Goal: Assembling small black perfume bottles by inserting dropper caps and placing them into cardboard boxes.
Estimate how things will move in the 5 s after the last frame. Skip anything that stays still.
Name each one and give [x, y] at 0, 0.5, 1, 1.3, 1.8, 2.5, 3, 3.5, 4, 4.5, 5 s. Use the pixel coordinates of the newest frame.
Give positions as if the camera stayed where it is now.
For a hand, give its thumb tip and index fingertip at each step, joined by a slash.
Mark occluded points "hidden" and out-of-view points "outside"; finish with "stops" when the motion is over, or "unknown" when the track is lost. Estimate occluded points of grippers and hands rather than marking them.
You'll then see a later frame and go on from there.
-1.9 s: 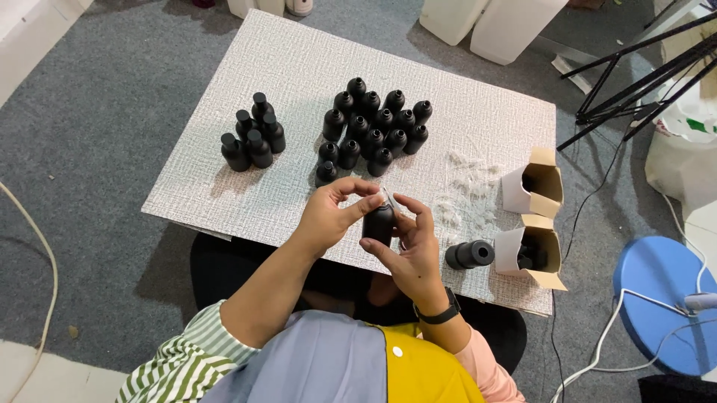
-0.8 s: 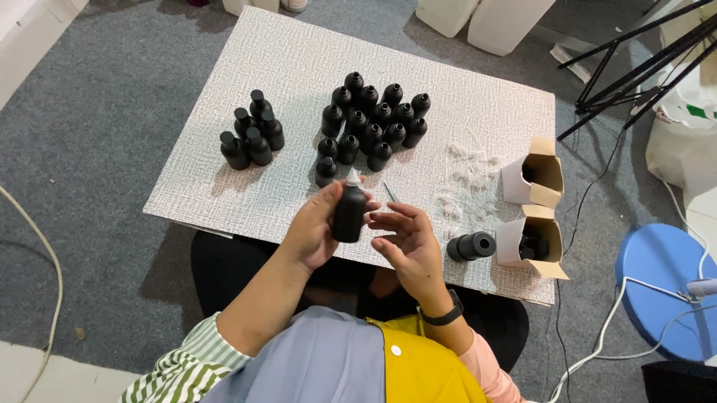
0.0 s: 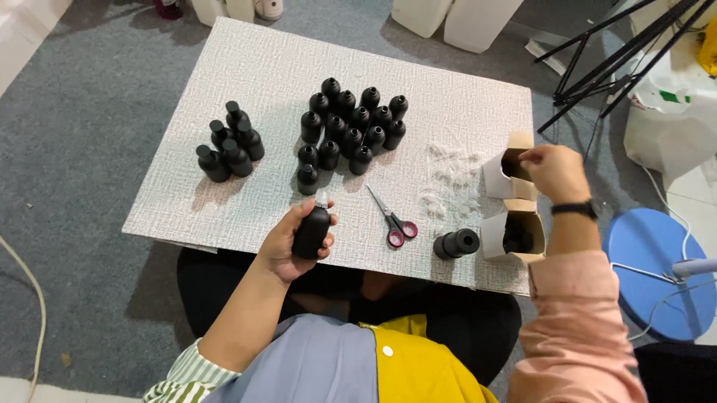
black perfume bottle with spray pump: [311, 232] [321, 223] [317, 206] [315, 206] [322, 212] [334, 220] [322, 222] [318, 225] [320, 226] [312, 223] [326, 234]
small black collar ring: hidden hidden hidden hidden [518, 150] [362, 209] [359, 210] [359, 210] [361, 211] [389, 206] [401, 223]
left hand: [308, 204]/[328, 202] [304, 192]/[335, 195] [307, 200]/[320, 178] [300, 198]/[320, 177] [309, 203]/[331, 184] [346, 228]/[338, 193] [332, 230]/[325, 196] [325, 237]/[323, 201] [326, 236]/[327, 205] [315, 229]/[324, 201] [326, 234]/[344, 213]
right hand: [527, 166]/[524, 161] [503, 169]/[504, 163] [505, 165]/[509, 160] [512, 165]/[517, 154] [535, 154]/[522, 142] [367, 217]/[367, 205] [486, 177]/[486, 167] [527, 161]/[533, 152] [364, 218]/[357, 204] [400, 211]/[395, 188] [408, 230]/[416, 227]

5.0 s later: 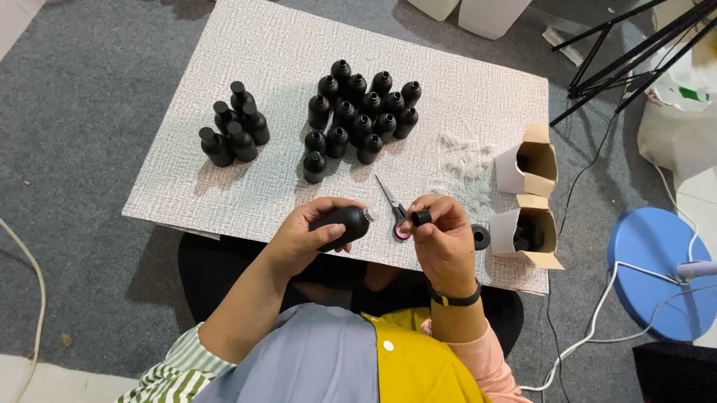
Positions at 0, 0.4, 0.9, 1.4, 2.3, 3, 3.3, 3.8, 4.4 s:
black perfume bottle with spray pump: [342, 226] [351, 237] [356, 247] [357, 257] [356, 272] [344, 264] [344, 258] [354, 251] [356, 249]
small black collar ring: [421, 217] [429, 227] [414, 224] [405, 237] [397, 256] [383, 246] [382, 241] [389, 231] [388, 238]
left hand: [342, 226]/[360, 204] [350, 241]/[369, 217] [357, 247]/[375, 229] [359, 251]/[373, 241] [356, 264]/[368, 261] [347, 259]/[358, 252] [345, 254]/[356, 248] [354, 245]/[365, 239] [360, 246]/[369, 240]
right hand: [426, 225]/[433, 221] [426, 239]/[436, 230] [398, 238]/[411, 226] [396, 246]/[405, 239] [386, 267]/[394, 259] [375, 258]/[385, 249] [374, 253]/[384, 245] [389, 239]/[390, 234] [384, 249]/[391, 234]

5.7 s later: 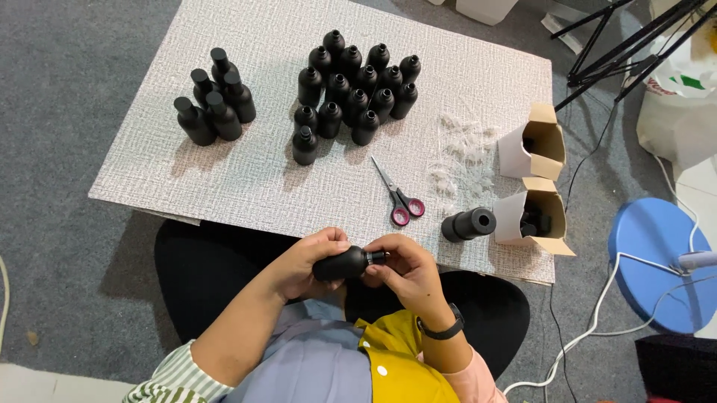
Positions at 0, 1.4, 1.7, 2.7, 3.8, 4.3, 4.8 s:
black perfume bottle with spray pump: [341, 264] [345, 261] [342, 259] [347, 256] [334, 265] [327, 238] [335, 223]
small black collar ring: [378, 257] [382, 251] [379, 249] [379, 242] [360, 240] [343, 206] [360, 199]
black cylindrical pressing tool: [468, 224] [468, 224] [468, 224] [468, 224] [462, 227] [484, 209] [429, 237]
left hand: [345, 244]/[343, 246] [351, 234]/[347, 242] [346, 231]/[344, 239] [358, 237]/[353, 233] [354, 241]/[358, 250] [333, 213]/[347, 218] [349, 255]/[357, 199]
right hand: [368, 269]/[368, 253] [375, 259]/[375, 238] [377, 257]/[375, 239] [373, 251]/[375, 238] [452, 242]/[463, 199] [509, 205]/[504, 200] [429, 262]/[403, 215]

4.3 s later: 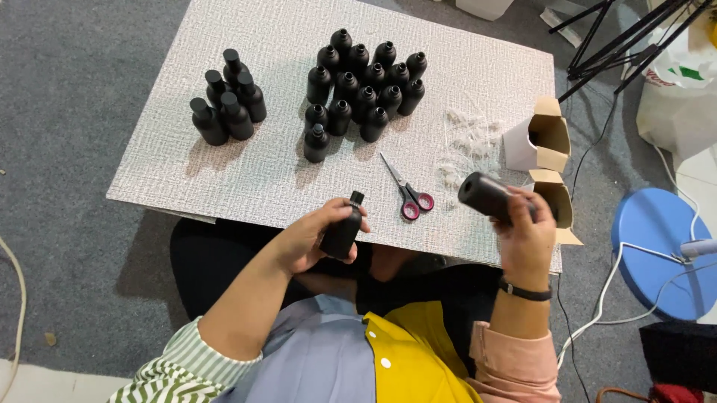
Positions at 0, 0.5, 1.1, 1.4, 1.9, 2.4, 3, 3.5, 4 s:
black perfume bottle with spray pump: [342, 229] [351, 213] [347, 207] [351, 215] [353, 219] [357, 204] [371, 211] stops
small black collar ring: [356, 198] [375, 189] [388, 200] [394, 215] [397, 222] hidden hidden hidden hidden
black cylindrical pressing tool: [493, 198] [443, 227] [433, 211] [425, 221] [430, 226] [428, 225] [416, 235] [410, 239] [401, 246]
left hand: [347, 204]/[360, 209] [366, 243]/[371, 190] [355, 232]/[354, 177] [356, 238]/[354, 195] [361, 240]/[359, 204] [375, 219]/[371, 195] [378, 149]/[375, 205] [397, 157]/[382, 214] [402, 171]/[388, 219]
right hand: [518, 193]/[512, 189] [443, 248]/[415, 205] [412, 235]/[423, 190] [413, 244]/[419, 197] [420, 250]/[421, 201] [406, 257]/[416, 193] [391, 261]/[411, 207] [387, 262]/[405, 210] [391, 259]/[388, 224]

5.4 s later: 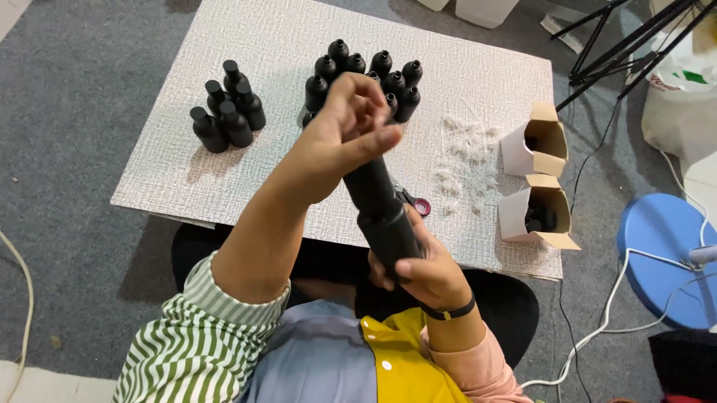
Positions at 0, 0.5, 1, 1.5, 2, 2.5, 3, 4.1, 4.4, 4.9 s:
black perfume bottle with spray pump: [367, 181] [365, 165] [368, 184] [385, 211] [385, 207] [376, 201] [379, 186] [369, 211] [369, 216] [361, 222]
black cylindrical pressing tool: [392, 238] [373, 226] [386, 240] [392, 264] [392, 269] [392, 260] [413, 241] [406, 261] [401, 268] [394, 276]
left hand: [392, 140]/[386, 104] [367, 125]/[365, 127] [369, 119]/[372, 152] [395, 151]/[390, 180] [396, 151]/[391, 174] [379, 140]/[381, 170] [354, 161]/[372, 144] [363, 132]/[354, 186] [374, 145]/[366, 188] [376, 165]/[353, 195]
right hand: [401, 271]/[385, 205] [381, 238]/[374, 213] [352, 257]/[402, 207] [378, 276]/[403, 238] [403, 279]/[388, 245] [430, 244]/[375, 263] [402, 264]/[429, 224] [398, 282]/[427, 248] [406, 287]/[422, 254] [421, 268]/[381, 248]

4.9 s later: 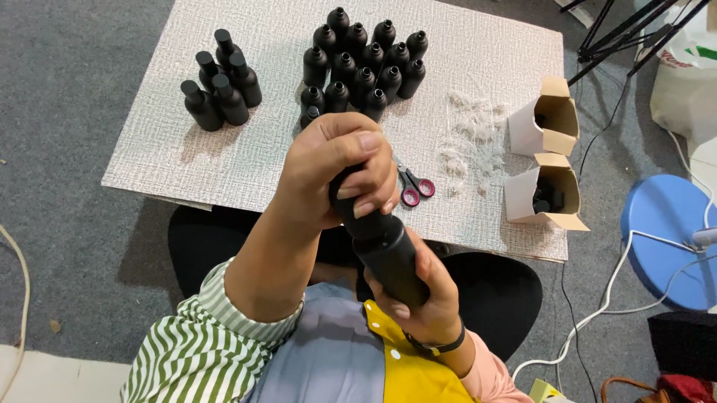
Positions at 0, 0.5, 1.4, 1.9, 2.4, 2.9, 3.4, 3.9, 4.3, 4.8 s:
black perfume bottle with spray pump: [356, 205] [353, 198] [370, 183] [368, 197] [362, 207] [355, 204] [305, 136] [336, 161] [359, 185] [373, 201]
small black collar ring: hidden hidden hidden hidden hidden hidden [340, 161] [360, 150] [378, 170] [399, 184]
black cylindrical pressing tool: [392, 263] [385, 259] [399, 239] [397, 254] [388, 265] [385, 253] [427, 210] [475, 204] [469, 207] [469, 207]
left hand: [373, 141]/[347, 175] [362, 136]/[347, 164] [357, 105]/[371, 153] [372, 119]/[349, 166] [369, 146]/[340, 178] [356, 147]/[330, 179] [258, 109]/[281, 97] [310, 148]/[335, 147] [331, 166]/[366, 182] [387, 226]/[386, 220]
right hand: [422, 255]/[379, 233] [419, 235]/[363, 257] [381, 253]/[427, 222] [411, 264]/[414, 233] [421, 249]/[366, 257] [400, 227]/[357, 249] [434, 230]/[443, 207] [468, 208]/[495, 184] [438, 192]/[455, 167] [389, 191]/[394, 181]

